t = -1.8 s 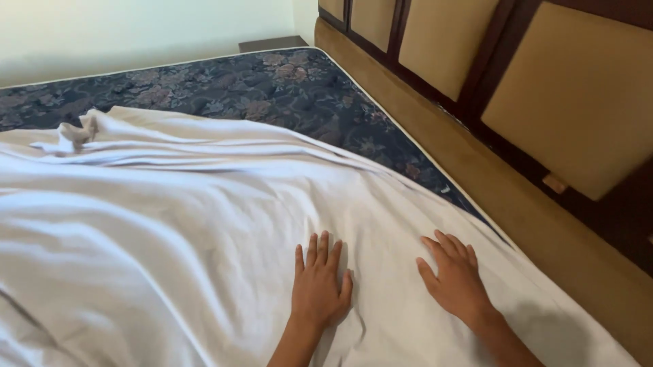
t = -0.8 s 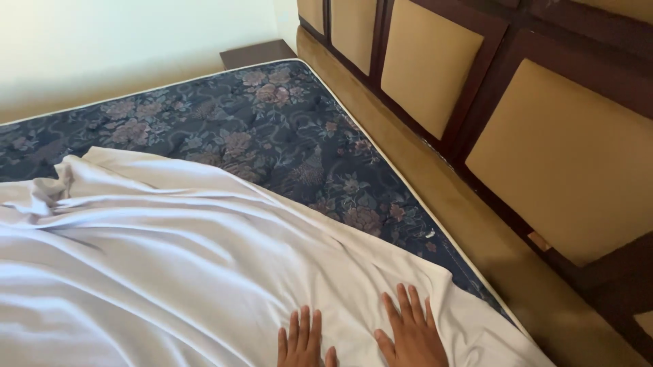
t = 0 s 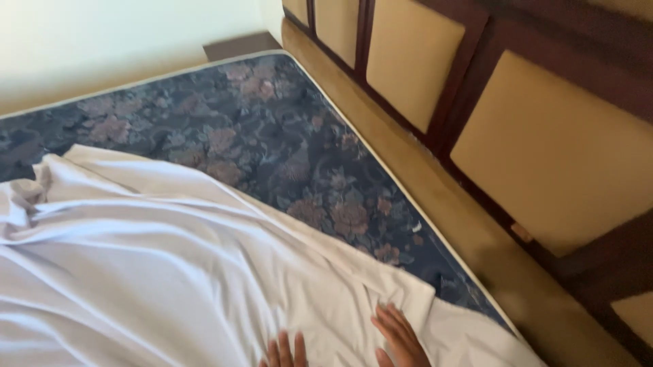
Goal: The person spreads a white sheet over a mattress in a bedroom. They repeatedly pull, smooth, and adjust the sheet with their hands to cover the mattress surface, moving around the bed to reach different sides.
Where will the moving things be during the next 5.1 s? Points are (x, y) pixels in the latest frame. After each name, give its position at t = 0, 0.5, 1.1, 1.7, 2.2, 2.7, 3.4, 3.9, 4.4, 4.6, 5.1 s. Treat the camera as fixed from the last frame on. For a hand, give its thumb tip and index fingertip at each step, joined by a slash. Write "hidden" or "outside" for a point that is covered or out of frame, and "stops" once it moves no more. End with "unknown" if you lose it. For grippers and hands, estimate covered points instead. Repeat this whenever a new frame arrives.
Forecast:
white bed sheet: (158, 270) (182, 266) (220, 261) (283, 256) (338, 262) (341, 275) (335, 294) (229, 353) outside outside outside
right hand: (378, 343)/(378, 313) (431, 322)/(434, 300) (413, 312)/(423, 294) (500, 295)/(498, 282) (491, 318)/(499, 299) (487, 322)/(498, 316) (484, 315)/(491, 308) (473, 296)/(471, 276) outside outside (515, 365)/(557, 345)

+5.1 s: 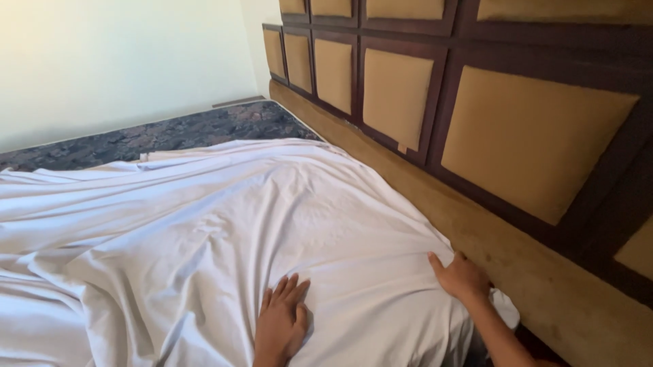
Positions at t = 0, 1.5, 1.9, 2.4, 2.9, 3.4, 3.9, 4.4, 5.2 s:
white bed sheet: (204, 250) (106, 278) (62, 303) (67, 306) (135, 292) (206, 270) (217, 270) (100, 325) (45, 327)
left hand: (300, 307)/(306, 280) (245, 349)/(254, 330) outside outside outside (308, 360)/(301, 333) (416, 354)/(414, 318) (366, 362)/(362, 324) outside
right hand: (430, 256)/(461, 246) (279, 333)/(282, 306) (273, 322)/(276, 305) (274, 315)/(282, 294) (324, 364)/(320, 320) (432, 294)/(452, 267) (435, 281)/(456, 265) (419, 281)/(431, 265) outside/(198, 351)

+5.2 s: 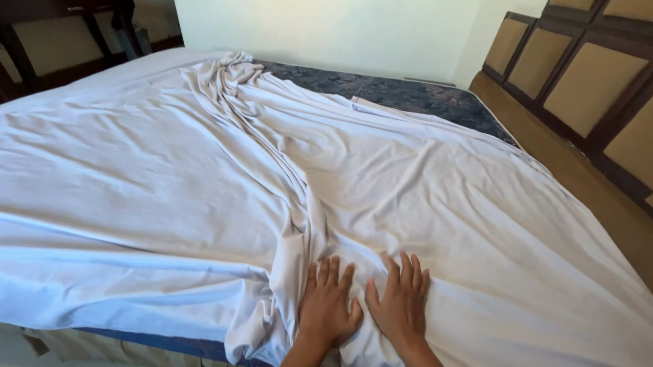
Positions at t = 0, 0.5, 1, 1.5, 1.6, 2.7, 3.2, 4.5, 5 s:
white bed sheet: (286, 189) (227, 73) stops
left hand: (355, 302)/(347, 265) (363, 303)/(356, 290) (390, 187)/(384, 183) (376, 51)/(367, 67) (355, 44)/(351, 61) outside outside outside outside
right hand: (369, 282)/(388, 257) (402, 305)/(395, 300) (482, 158)/(477, 164) outside outside unknown

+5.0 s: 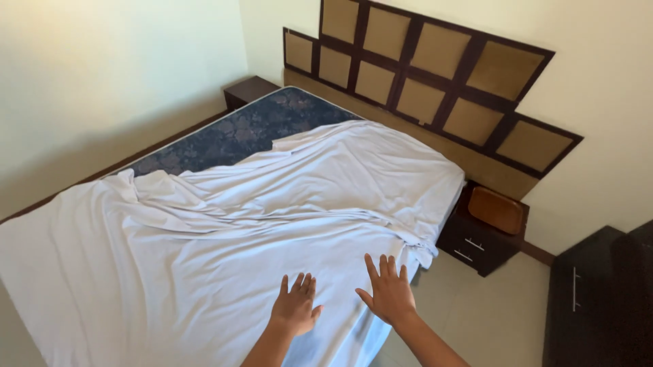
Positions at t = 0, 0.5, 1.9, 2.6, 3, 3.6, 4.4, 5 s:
white bed sheet: (235, 229) (235, 229) (289, 263) (277, 235) (273, 235) (254, 251) (259, 247) (259, 249)
left hand: (320, 307)/(312, 279) (323, 288)/(310, 266) (347, 363)/(331, 353) (295, 347)/(285, 328) (299, 337)/(293, 317) outside/(314, 340) outside/(290, 365) (298, 350)/(297, 333)
right hand: (358, 291)/(369, 255) (347, 271)/(354, 240) (363, 331)/(360, 314) (325, 321)/(328, 304) (324, 306)/(326, 295) (324, 318)/(329, 302) (304, 336)/(312, 318) (323, 322)/(331, 301)

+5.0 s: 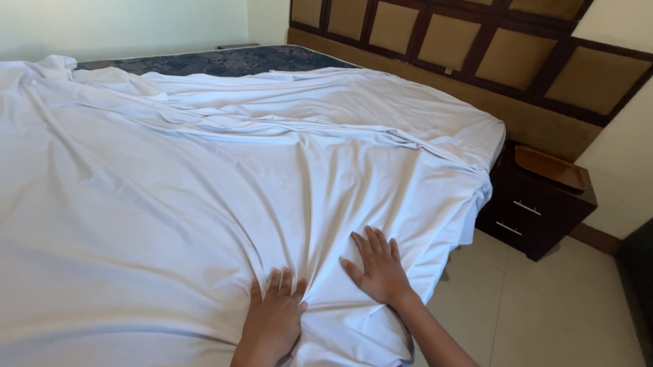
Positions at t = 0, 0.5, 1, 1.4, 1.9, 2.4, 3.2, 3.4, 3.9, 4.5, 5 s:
white bed sheet: (245, 173) (238, 177) (239, 183) (239, 189) (225, 195) (224, 195) (219, 179) (215, 179) (214, 190) (218, 179) (223, 184)
left hand: (303, 305)/(301, 280) (243, 329)/(244, 321) (308, 305)/(311, 282) (283, 317)/(281, 315) (284, 273)/(280, 266) (251, 280)/(218, 263) (221, 281)/(211, 293) (183, 254)/(185, 236) (174, 283)/(157, 257) (156, 292)/(140, 265) (190, 261)/(171, 234)
right hand: (345, 263)/(357, 235) (304, 277)/(324, 244) (341, 261)/(353, 234) (319, 277)/(338, 240) (343, 255)/(347, 241) (314, 294)/(326, 245) (237, 237)/(254, 215) (238, 239)/(257, 212) (226, 277)/(256, 234) (197, 252)/(226, 216) (203, 276)/(223, 228)

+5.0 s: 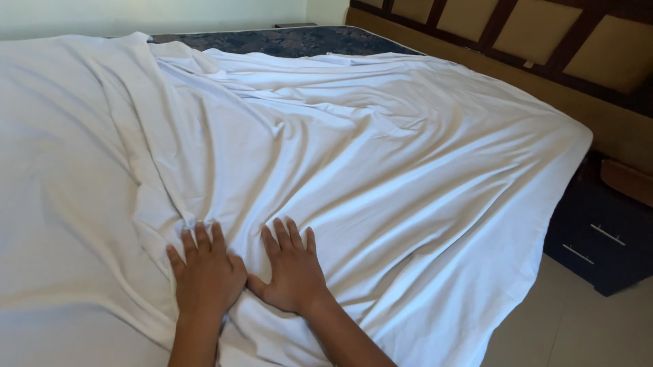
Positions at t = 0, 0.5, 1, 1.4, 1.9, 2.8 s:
white bed sheet: (276, 178) (285, 169) (279, 180) (285, 188) (291, 185) (220, 248)
left hand: (233, 256)/(217, 224) (242, 199)/(210, 179) (197, 206)/(189, 192) (199, 206)/(189, 193) (287, 214)/(275, 185) outside
right hand: (245, 277)/(270, 226) (249, 286)/(272, 235) (240, 284)/(259, 235) (248, 283)/(260, 245) (392, 336)/(387, 317) outside/(324, 319)

